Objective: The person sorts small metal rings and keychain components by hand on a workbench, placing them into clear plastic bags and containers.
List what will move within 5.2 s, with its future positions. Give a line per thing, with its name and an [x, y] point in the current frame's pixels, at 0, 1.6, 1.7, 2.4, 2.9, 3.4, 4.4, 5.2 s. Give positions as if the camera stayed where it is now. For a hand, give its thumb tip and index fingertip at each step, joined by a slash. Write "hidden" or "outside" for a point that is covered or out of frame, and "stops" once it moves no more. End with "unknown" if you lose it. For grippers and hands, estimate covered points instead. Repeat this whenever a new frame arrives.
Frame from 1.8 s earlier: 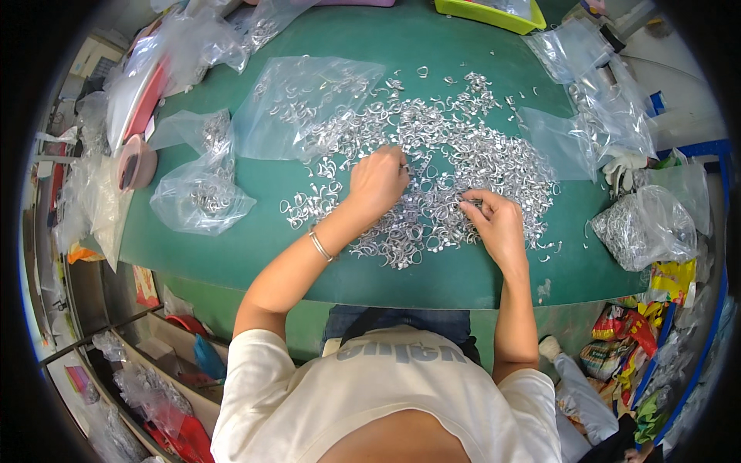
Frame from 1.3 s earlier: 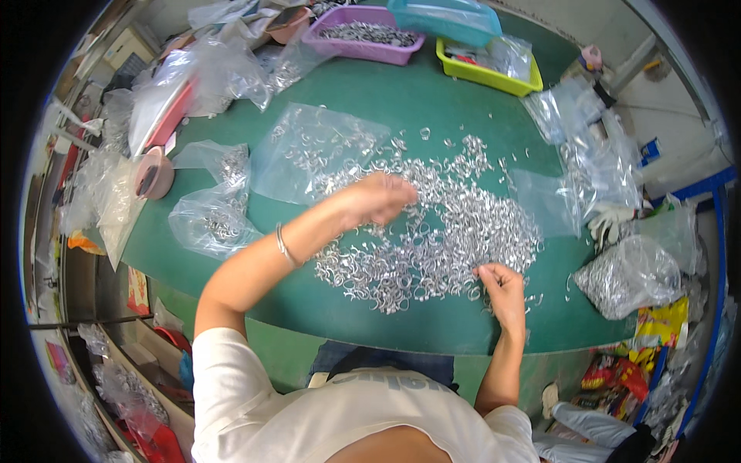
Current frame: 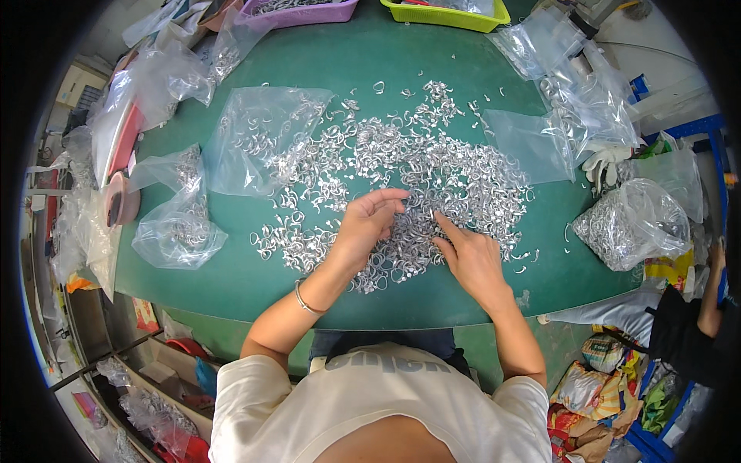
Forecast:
left hand: [396, 204]/[406, 195] [382, 218]/[390, 201] [382, 217]/[389, 201] [411, 225]/[415, 212] [455, 234]/[460, 221] [449, 212]/[449, 205] [473, 232]/[476, 225] [473, 227]/[475, 217]
right hand: [436, 240]/[440, 216] [468, 212]/[469, 202] [470, 214]/[471, 206] [477, 230]/[477, 220] [498, 230]/[501, 225] [507, 217]/[502, 221] [494, 256]/[502, 249] [508, 259]/[513, 257]

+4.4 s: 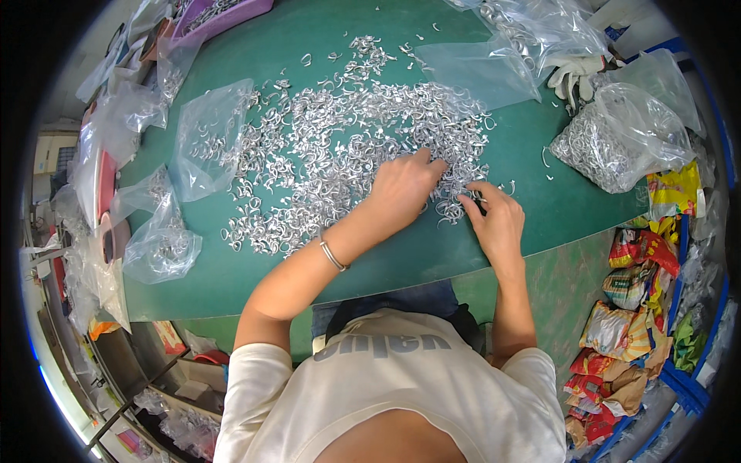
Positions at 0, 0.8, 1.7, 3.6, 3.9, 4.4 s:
left hand: [435, 177]/[437, 169] [434, 171]/[435, 161] [417, 156]/[419, 165] [373, 192]/[388, 185] [404, 192]/[419, 192] [447, 166]/[450, 170]
right hand: [466, 198]/[473, 189] [484, 198]/[489, 195] [527, 184]/[513, 189] [420, 222]/[418, 207] [481, 169]/[488, 165] [510, 166]/[506, 165]

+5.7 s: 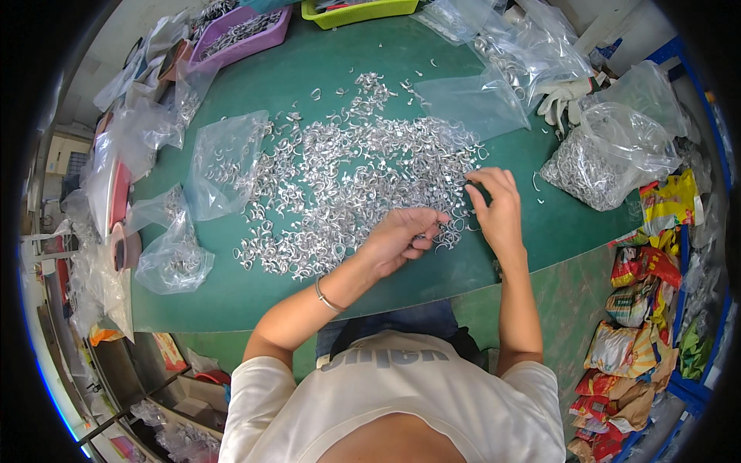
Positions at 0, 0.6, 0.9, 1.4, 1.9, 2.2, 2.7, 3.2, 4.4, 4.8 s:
handful of small silver metal pieces: hidden [396, 158] [385, 177] [416, 198] [433, 212] [432, 215] [430, 221] [431, 232] [406, 164] [396, 165]
left hand: [431, 213]/[442, 221] [411, 163]/[407, 161] [396, 158]/[402, 162] [443, 199]/[446, 197] [448, 189]/[451, 206] [449, 197]/[448, 212] [446, 205]/[450, 215] [448, 242]/[449, 250] [413, 171]/[410, 159] [407, 166]/[405, 161]
right hand: [470, 188]/[471, 179] [486, 179]/[481, 175] [457, 188]/[459, 182] [476, 181]/[472, 188] [460, 189]/[461, 198] [458, 195]/[462, 199] [453, 210]/[454, 212] [443, 225]/[440, 218] [489, 143]/[482, 147] [464, 186]/[467, 181]

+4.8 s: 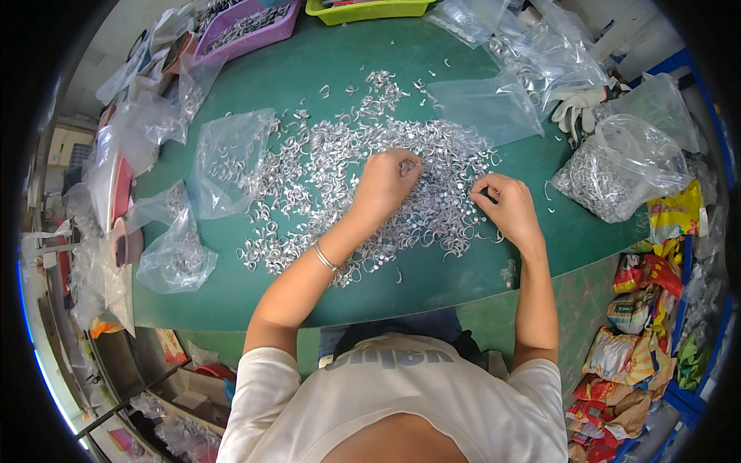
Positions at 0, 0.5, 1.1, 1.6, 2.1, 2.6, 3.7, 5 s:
clear plastic bag with a few metal pieces: [232, 163] [232, 163] [232, 163] [232, 163] [232, 163] [232, 163] [232, 163] [213, 165]
handful of small silver metal pieces: [406, 168] [389, 171] [406, 168] [395, 195] [392, 197] [403, 212] [372, 184] [245, 166]
left hand: [418, 170]/[416, 163] [411, 168]/[418, 165] [421, 170]/[420, 162] [415, 177]/[419, 176] [409, 183]/[418, 175] [403, 176]/[427, 190] [352, 162]/[378, 144] [211, 165]/[222, 160]
right hand: [476, 192]/[479, 187] [456, 166]/[463, 165] [474, 158]/[471, 163] [449, 171]/[456, 167] [464, 164]/[463, 175] [443, 185]/[432, 178] [441, 162]/[436, 157] [438, 163]/[432, 160]

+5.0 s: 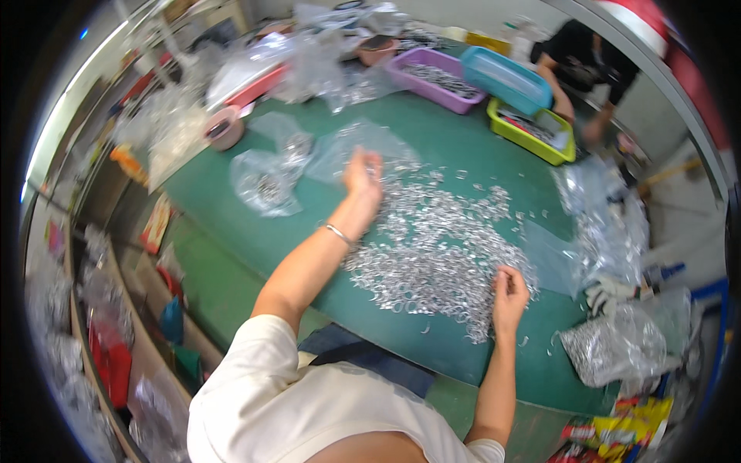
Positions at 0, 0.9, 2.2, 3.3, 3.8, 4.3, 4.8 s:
empty clear plastic bag: hidden hidden [557, 178] [591, 204] [593, 207] [596, 211] [600, 213]
small clear bag of round metal parts: [575, 185] [575, 185] [575, 185] [578, 196] [567, 192] [567, 198] [570, 206]
left hand: [352, 149]/[360, 153] [519, 221]/[524, 205] [549, 197]/[550, 202] [580, 208]/[580, 219] [567, 190]/[568, 200] [581, 226]/[575, 204] [577, 239]/[586, 224]
right hand: [500, 274]/[498, 270] [513, 272]/[535, 256] [558, 208]/[568, 192] [571, 223]/[568, 219] [588, 222]/[582, 216] [601, 231]/[588, 224] [592, 226]/[581, 222]

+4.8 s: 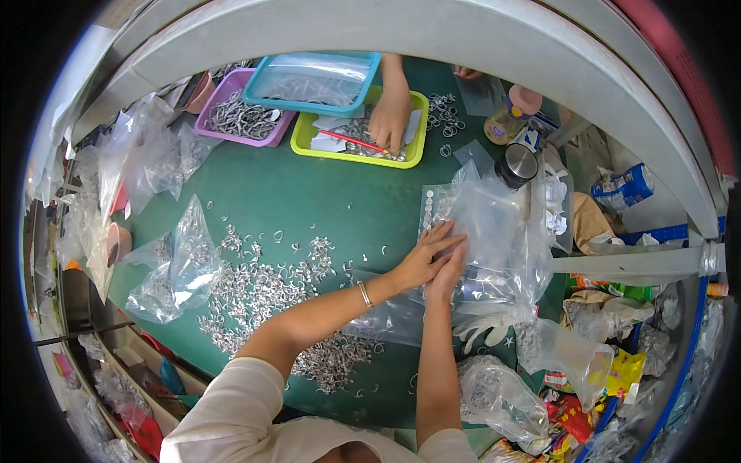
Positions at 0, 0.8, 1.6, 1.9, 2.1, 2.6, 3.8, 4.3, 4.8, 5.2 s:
empty clear plastic bag: [482, 214] [481, 228] [480, 235] [489, 234] stops
small clear bag of round metal parts: [437, 211] [440, 220] [424, 232] stops
left hand: [446, 257]/[460, 234] [426, 255]/[440, 224] [423, 260]/[439, 231] [398, 247]/[411, 223] [375, 239]/[390, 221] [380, 244]/[389, 219] [383, 245]/[389, 218] unknown
right hand: [464, 242]/[458, 227] [460, 245]/[450, 237] [458, 258]/[471, 253] [451, 263]/[475, 258] [434, 170]/[434, 156] [433, 128]/[433, 127] [445, 127]/[449, 118] [439, 134]/[449, 125] [445, 137]/[448, 128] [443, 137]/[438, 138]

